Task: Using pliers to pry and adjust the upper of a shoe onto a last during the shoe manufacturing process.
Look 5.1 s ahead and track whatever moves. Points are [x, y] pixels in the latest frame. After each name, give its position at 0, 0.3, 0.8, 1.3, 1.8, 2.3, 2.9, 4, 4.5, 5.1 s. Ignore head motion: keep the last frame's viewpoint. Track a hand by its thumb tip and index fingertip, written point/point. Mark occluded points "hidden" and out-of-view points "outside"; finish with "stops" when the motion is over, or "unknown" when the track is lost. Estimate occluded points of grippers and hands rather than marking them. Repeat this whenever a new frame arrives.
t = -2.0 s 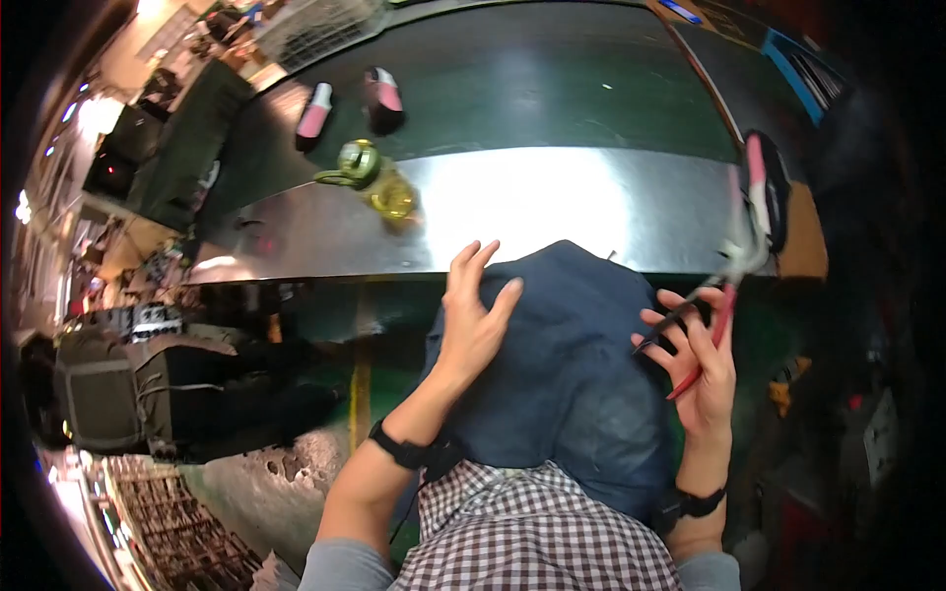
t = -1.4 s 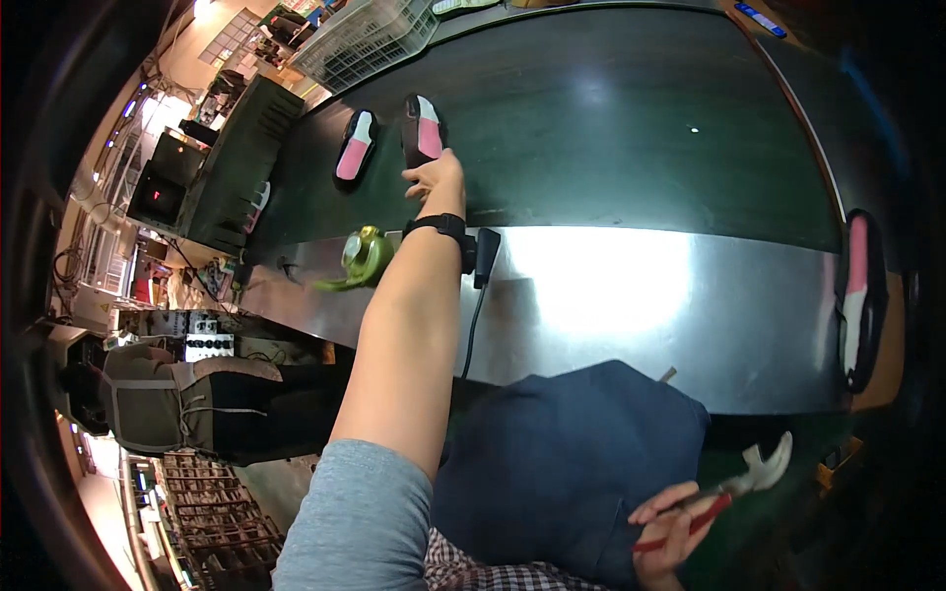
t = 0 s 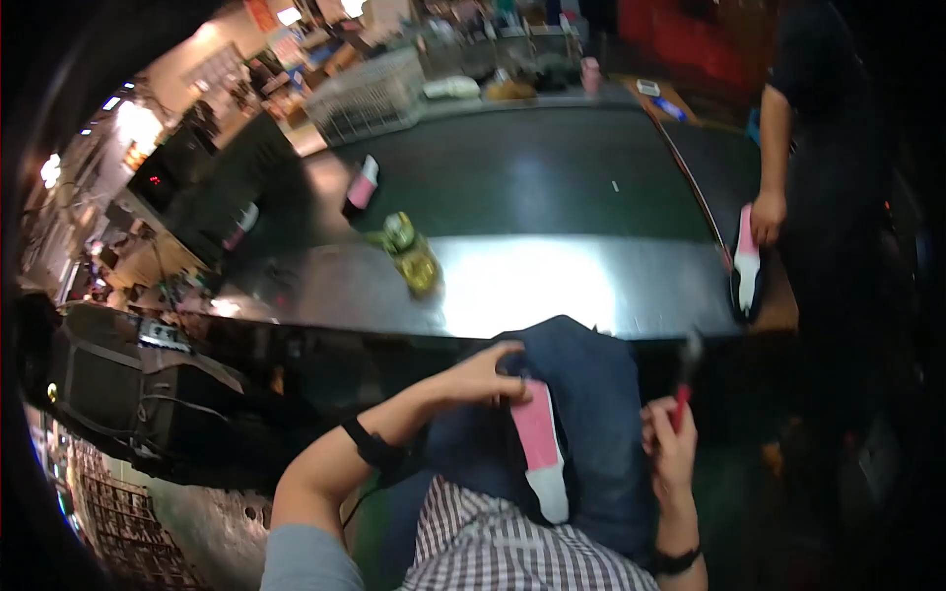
red-handled lasting pliers: [684, 384] [593, 390] [594, 377] [587, 377] [602, 405] [593, 339] [598, 330] [620, 416] [591, 448] [610, 447]
left hand: [527, 392]/[520, 350] [540, 430]/[507, 371] [520, 465]/[505, 398] [526, 468]/[500, 399] [512, 485]/[512, 417] [537, 391]/[544, 365] [542, 389]/[543, 369] [540, 406]/[547, 372] [537, 393]/[548, 377] [556, 455]/[552, 381]
right hand: [656, 411]/[654, 408] [567, 429]/[579, 397] [561, 425]/[574, 382] [560, 432]/[573, 386] [583, 459]/[586, 414] [569, 396]/[575, 348] [566, 384]/[578, 333] [600, 486]/[597, 459] [594, 496]/[577, 475] [619, 491]/[605, 490]

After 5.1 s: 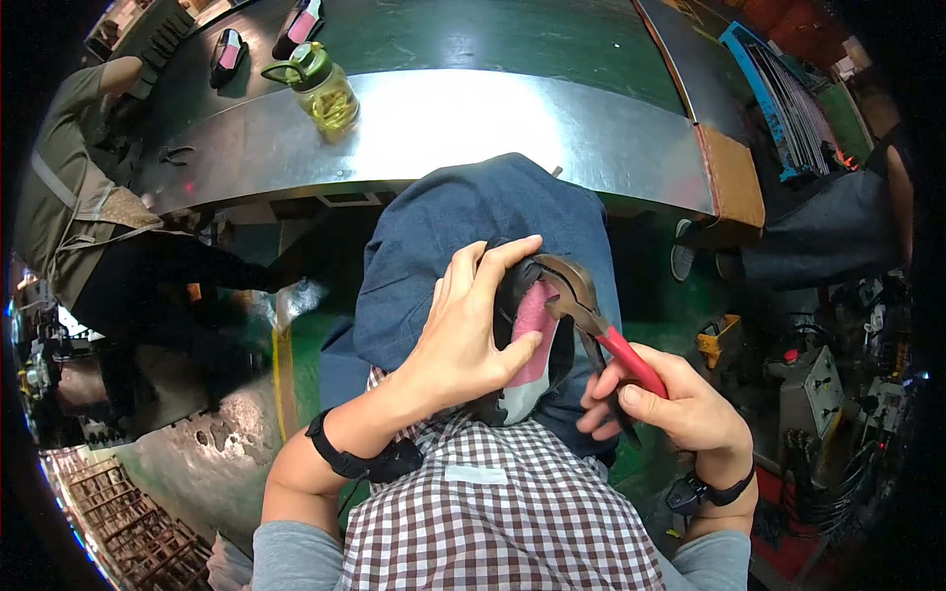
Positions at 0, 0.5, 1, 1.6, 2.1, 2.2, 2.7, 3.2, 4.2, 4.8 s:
red-handled lasting pliers: [600, 329] [558, 352] [595, 416] [599, 374] [576, 380] [573, 391] [613, 453] [574, 381] [563, 366] [566, 395]
black shoe on last with pink and white insole: [525, 334] [494, 318] [514, 349] [498, 320] [497, 322] [498, 331] [512, 375] [483, 323] [463, 323] [476, 341]
left hand: [523, 335]/[516, 236] [509, 348]/[435, 226] [512, 435]/[450, 256] [509, 370]/[489, 258] [520, 382]/[466, 246] [521, 389]/[459, 249] [535, 426]/[446, 278] [505, 374]/[416, 244] [492, 366]/[418, 239] [504, 395]/[396, 257]
right hand: [618, 390]/[593, 385] [543, 402]/[548, 387] [549, 443]/[570, 419] [610, 425]/[568, 427] [545, 418]/[565, 409] [541, 428]/[562, 412] [535, 427]/[539, 404] [546, 415]/[541, 391] [564, 424]/[542, 412] [539, 439]/[555, 423]

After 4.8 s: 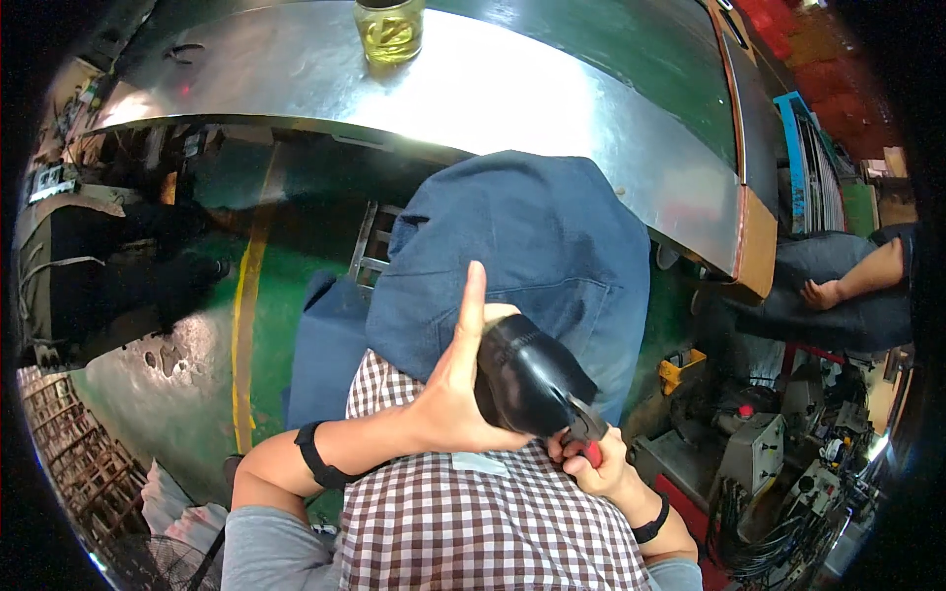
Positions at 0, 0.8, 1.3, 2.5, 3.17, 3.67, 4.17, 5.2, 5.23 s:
red-handled lasting pliers: [585, 431] [616, 480] [614, 476] [608, 407] [627, 441] [606, 409] [559, 334] [529, 347] [527, 347]
black shoe on last with pink and white insole: [531, 377] [550, 412] [554, 413] [545, 355] [558, 396] [536, 357] [490, 365] [464, 350] [464, 352]
left hand: [534, 427]/[463, 261] [545, 461]/[522, 305] [548, 460]/[528, 307] [547, 407]/[492, 255] [552, 440]/[510, 287] [537, 414]/[483, 256] [464, 408]/[425, 276] [448, 411]/[444, 388] [451, 411]/[447, 387]
right hand: [555, 472]/[565, 453] [537, 463]/[544, 446] [538, 456]/[539, 437] [584, 454]/[575, 440] [574, 455]/[578, 421] [578, 451]/[575, 433] [524, 408]/[555, 376] [532, 391]/[543, 374] [532, 392]/[543, 375]

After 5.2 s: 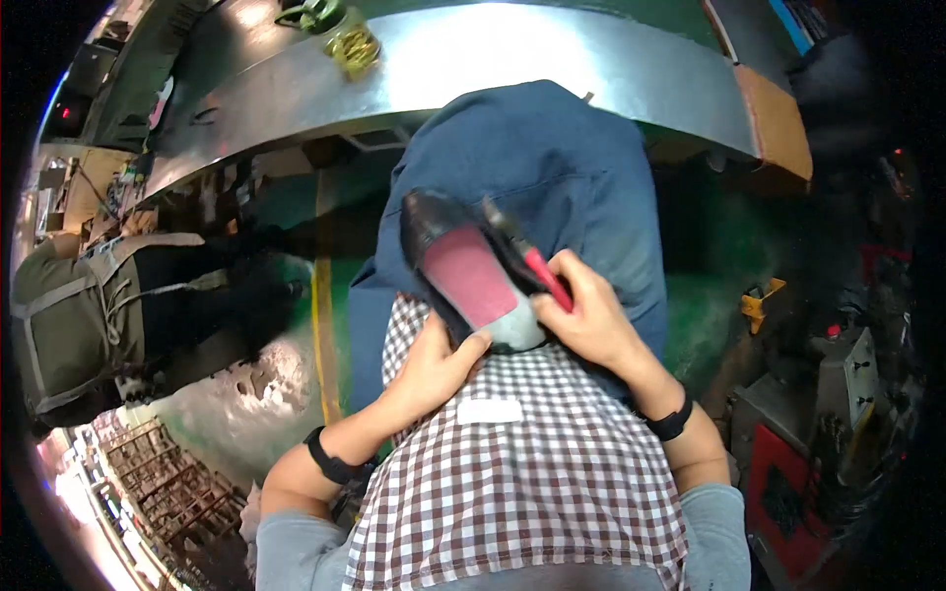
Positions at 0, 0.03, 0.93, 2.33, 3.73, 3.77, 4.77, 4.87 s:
red-handled lasting pliers: [528, 254] [524, 254] [532, 245] [535, 366] [527, 249] [527, 246] [718, 60] [718, 46]
black shoe on last with pink and white insole: [470, 273] [470, 274] [465, 261] [492, 257] [466, 262] [468, 263] [661, 106] [670, 89]
left hand: [473, 342]/[468, 321] [473, 340]/[469, 318] [476, 335]/[466, 291] [466, 350]/[451, 275] [478, 325]/[449, 289] [480, 324]/[451, 293] [517, 207]/[493, 141] [513, 210]/[500, 148]
right hand: [541, 299]/[552, 281] [541, 300]/[552, 283] [545, 304]/[564, 289] [555, 391]/[565, 371] [534, 302]/[550, 269] [535, 302]/[551, 268] [719, 110]/[728, 98] [722, 93]/[731, 84]

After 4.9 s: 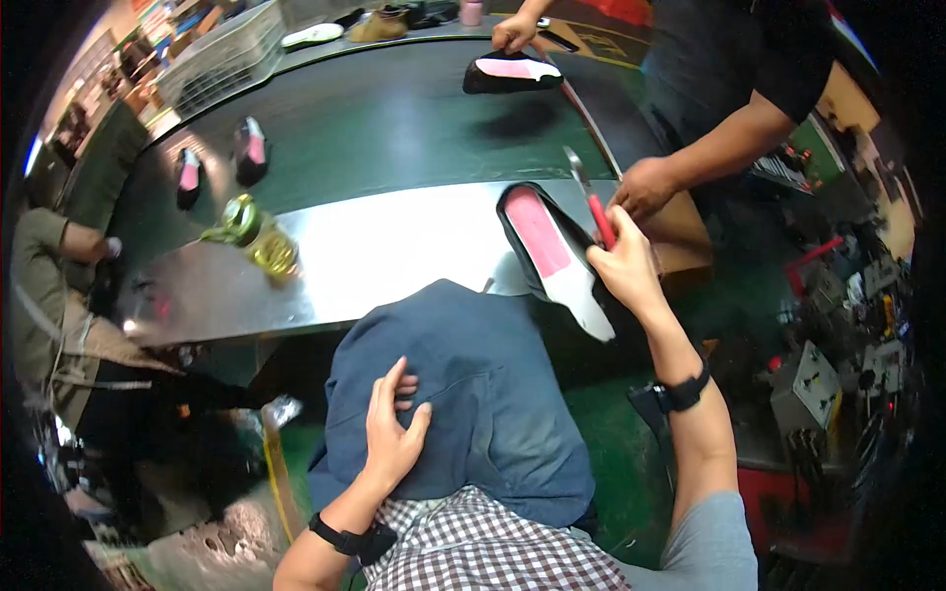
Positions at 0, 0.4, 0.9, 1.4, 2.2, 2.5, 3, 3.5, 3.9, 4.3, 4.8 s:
red-handled lasting pliers: [590, 197] [636, 150] [666, 174] [563, 266] [557, 271] [557, 267] [567, 325] [495, 344] [464, 353] [437, 325] [485, 362]
black shoe on last with pink and white insole: [550, 256] [615, 201] [637, 193] stops
black shoe on last with pink and white insole: [251, 149] [251, 149] [251, 149] [251, 149] [273, 150] [351, 137] [482, 439] [472, 439] [435, 459] [429, 453] [427, 453]
left hand: [425, 409]/[403, 360] [424, 414]/[421, 377] [408, 343]/[396, 303] [314, 152]/[275, 159] [279, 146]/[268, 168] [336, 144]/[338, 149] [470, 392]/[462, 345] [432, 375]/[431, 353] [404, 368]/[413, 359] [403, 379]/[409, 361] [413, 407]/[383, 351]
right hand: [598, 245]/[606, 230] [643, 183]/[648, 172] [661, 187]/[665, 179] [541, 293]/[544, 275] [528, 304]/[545, 276] [537, 291]/[546, 292] [554, 348]/[555, 320] [476, 395]/[485, 347] [454, 398]/[473, 394] [432, 373]/[452, 369] [478, 413]/[493, 400]

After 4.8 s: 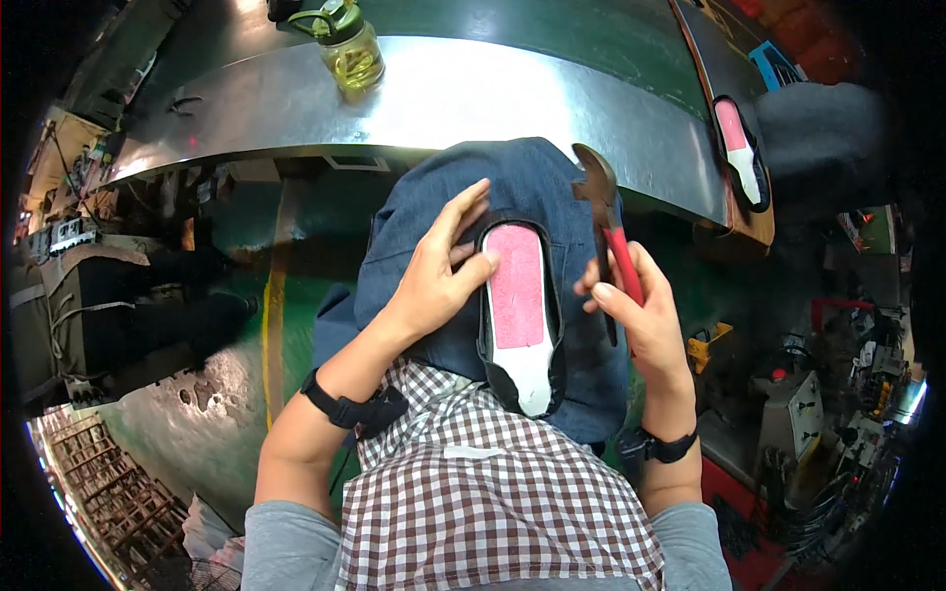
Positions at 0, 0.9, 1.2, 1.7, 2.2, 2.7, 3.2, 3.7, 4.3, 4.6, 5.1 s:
red-handled lasting pliers: [609, 230] [578, 283] [573, 284] [585, 286] [569, 294] [608, 291] [617, 299] [639, 304] [639, 317] [637, 315] [606, 344]
black shoe on last with pink and white insole: [519, 313] [514, 315] [517, 314] [514, 316] [511, 316] [519, 330] [545, 339] [556, 326] [563, 332] [567, 335] [549, 310]
left hand: [506, 259]/[484, 189] [482, 368]/[476, 300] [493, 377]/[474, 316] [484, 359]/[475, 299] [492, 225]/[495, 209] [526, 233]/[509, 233] [557, 279]/[540, 212] [571, 318]/[529, 206] [575, 320]/[557, 209] [575, 317]/[568, 217] [558, 337]/[490, 206]
right hand: [587, 282]/[600, 274] [558, 339]/[578, 328] [550, 342]/[571, 329] [566, 346]/[577, 326] [592, 339]/[574, 343] [628, 336]/[599, 320] [622, 350]/[613, 342] [646, 363]/[644, 356] [640, 383]/[628, 337] [634, 380]/[626, 353] [583, 391]/[598, 363]

